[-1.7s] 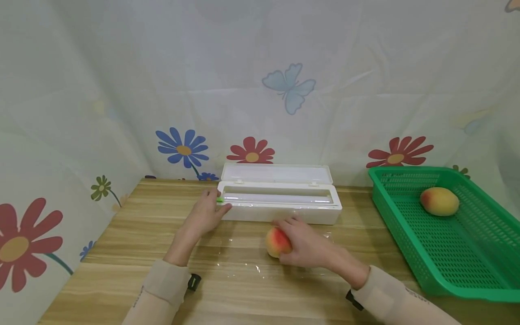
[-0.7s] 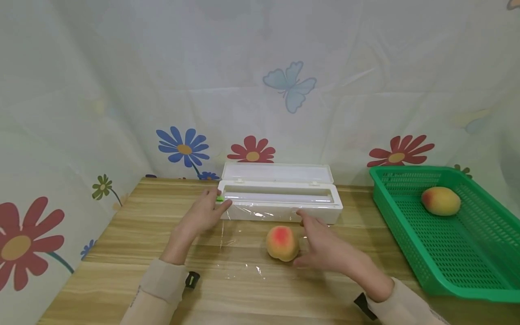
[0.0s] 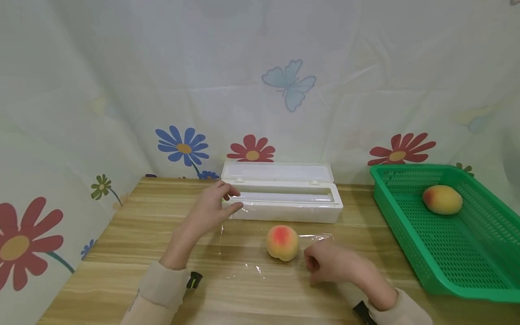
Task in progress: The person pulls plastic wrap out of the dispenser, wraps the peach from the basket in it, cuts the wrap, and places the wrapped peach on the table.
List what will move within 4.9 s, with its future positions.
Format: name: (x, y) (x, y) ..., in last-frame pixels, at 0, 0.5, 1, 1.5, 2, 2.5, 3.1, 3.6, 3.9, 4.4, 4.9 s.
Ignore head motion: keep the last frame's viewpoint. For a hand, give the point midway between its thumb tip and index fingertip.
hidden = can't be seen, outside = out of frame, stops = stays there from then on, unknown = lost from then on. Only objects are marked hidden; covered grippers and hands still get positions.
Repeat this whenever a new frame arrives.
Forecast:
yellow and red peach: (283, 243) (283, 243) (283, 243) (283, 241) (286, 238) (285, 236) (284, 231) (283, 230) (283, 228) (284, 227) (285, 224)
clear plastic wrap sheet: (265, 247) (267, 248) (270, 243) (275, 238) (275, 234) (276, 232) (277, 228) (277, 225) (277, 224) (277, 222) (279, 219)
left hand: (246, 201) (266, 224) (286, 240) (290, 244) (290, 233) (291, 233) (290, 225) (289, 222) (289, 220) (288, 216) (285, 210)
right hand: (316, 273) (307, 273) (305, 267) (304, 254) (305, 248) (308, 244) (294, 250) (295, 236) (295, 233) (292, 226) (290, 222)

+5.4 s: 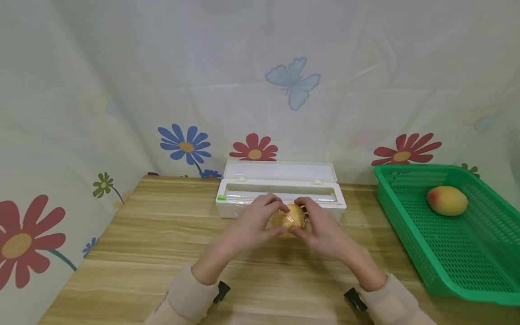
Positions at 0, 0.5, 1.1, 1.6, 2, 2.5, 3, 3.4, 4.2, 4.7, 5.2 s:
yellow and red peach: (290, 220) (291, 218) (290, 215) (289, 214) (289, 213) (289, 211) (289, 207) (289, 205) stops
clear plastic wrap sheet: (283, 216) (283, 213) (284, 211) (285, 210) (287, 210) (300, 210) (301, 207) (301, 206) stops
left hand: (290, 220) (289, 219) (290, 215) (290, 214) (290, 214) (292, 209) (293, 206) (297, 205) stops
right hand: (295, 214) (294, 212) (295, 204) (293, 204) (295, 202) (328, 189) (342, 201) (335, 202) (332, 202) stops

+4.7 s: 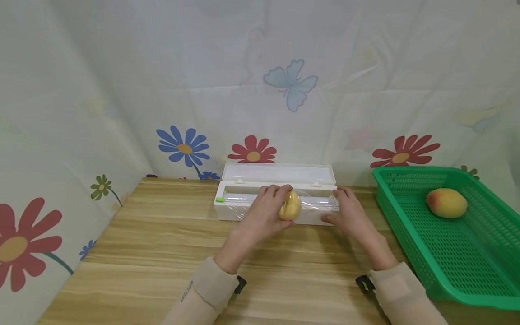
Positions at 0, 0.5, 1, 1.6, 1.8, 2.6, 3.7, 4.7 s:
yellow and red peach: (288, 205) (286, 204) (286, 204) (284, 206) (283, 208) (282, 221) (281, 241) (281, 266)
clear plastic wrap sheet: (301, 205) (301, 204) (301, 204) (300, 205) (299, 206) (299, 215) (297, 229) (287, 240)
left hand: (296, 205) (296, 205) (296, 206) (294, 210) (293, 211) (293, 221) (292, 242) (295, 266)

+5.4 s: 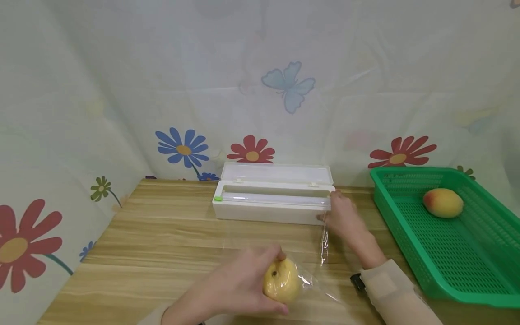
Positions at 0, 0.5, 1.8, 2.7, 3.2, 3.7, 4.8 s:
yellow and red peach: (281, 281) (278, 281) (278, 269) (279, 253) (279, 245) (279, 237) (277, 230)
clear plastic wrap sheet: (278, 246) (274, 243) (276, 240) (280, 231) (281, 226) (283, 223) (287, 221)
left hand: (290, 282) (288, 282) (286, 261) (286, 243) (284, 243) (283, 232) (283, 232)

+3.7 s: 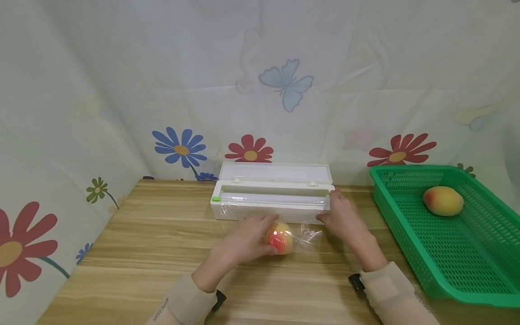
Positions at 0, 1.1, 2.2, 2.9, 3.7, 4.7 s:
yellow and red peach: (278, 237) (277, 230) (277, 228) (278, 229) (277, 225) (273, 224)
clear plastic wrap sheet: (283, 223) (286, 221) (287, 220) (286, 218) (290, 215) (288, 213)
left hand: (282, 233) (282, 232) (282, 224) (284, 226) (281, 222) (279, 220)

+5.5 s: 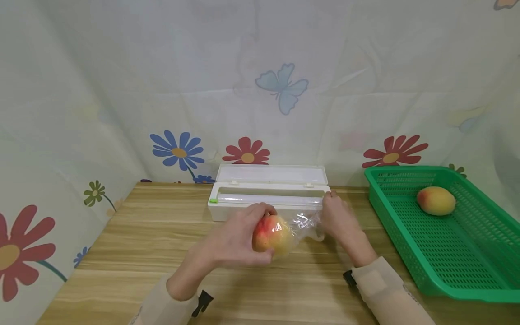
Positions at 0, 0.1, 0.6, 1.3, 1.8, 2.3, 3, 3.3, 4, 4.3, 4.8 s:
yellow and red peach: (271, 236) (272, 239) (273, 250) (274, 266) (275, 279) (277, 292) (278, 295) (276, 292) (276, 287) (277, 285) (277, 281)
clear plastic wrap sheet: (284, 219) (284, 221) (282, 228) (284, 237) (280, 242) (275, 249) (274, 248) stops
left hand: (279, 233) (279, 236) (280, 246) (281, 262) (282, 274) (284, 286) (282, 288) (283, 286) (282, 277) (282, 277) (281, 270)
right hand: (326, 205) (326, 206) (320, 207) (320, 205) (320, 205) (319, 207) (324, 203) (325, 209) (315, 288) (318, 281) (332, 288)

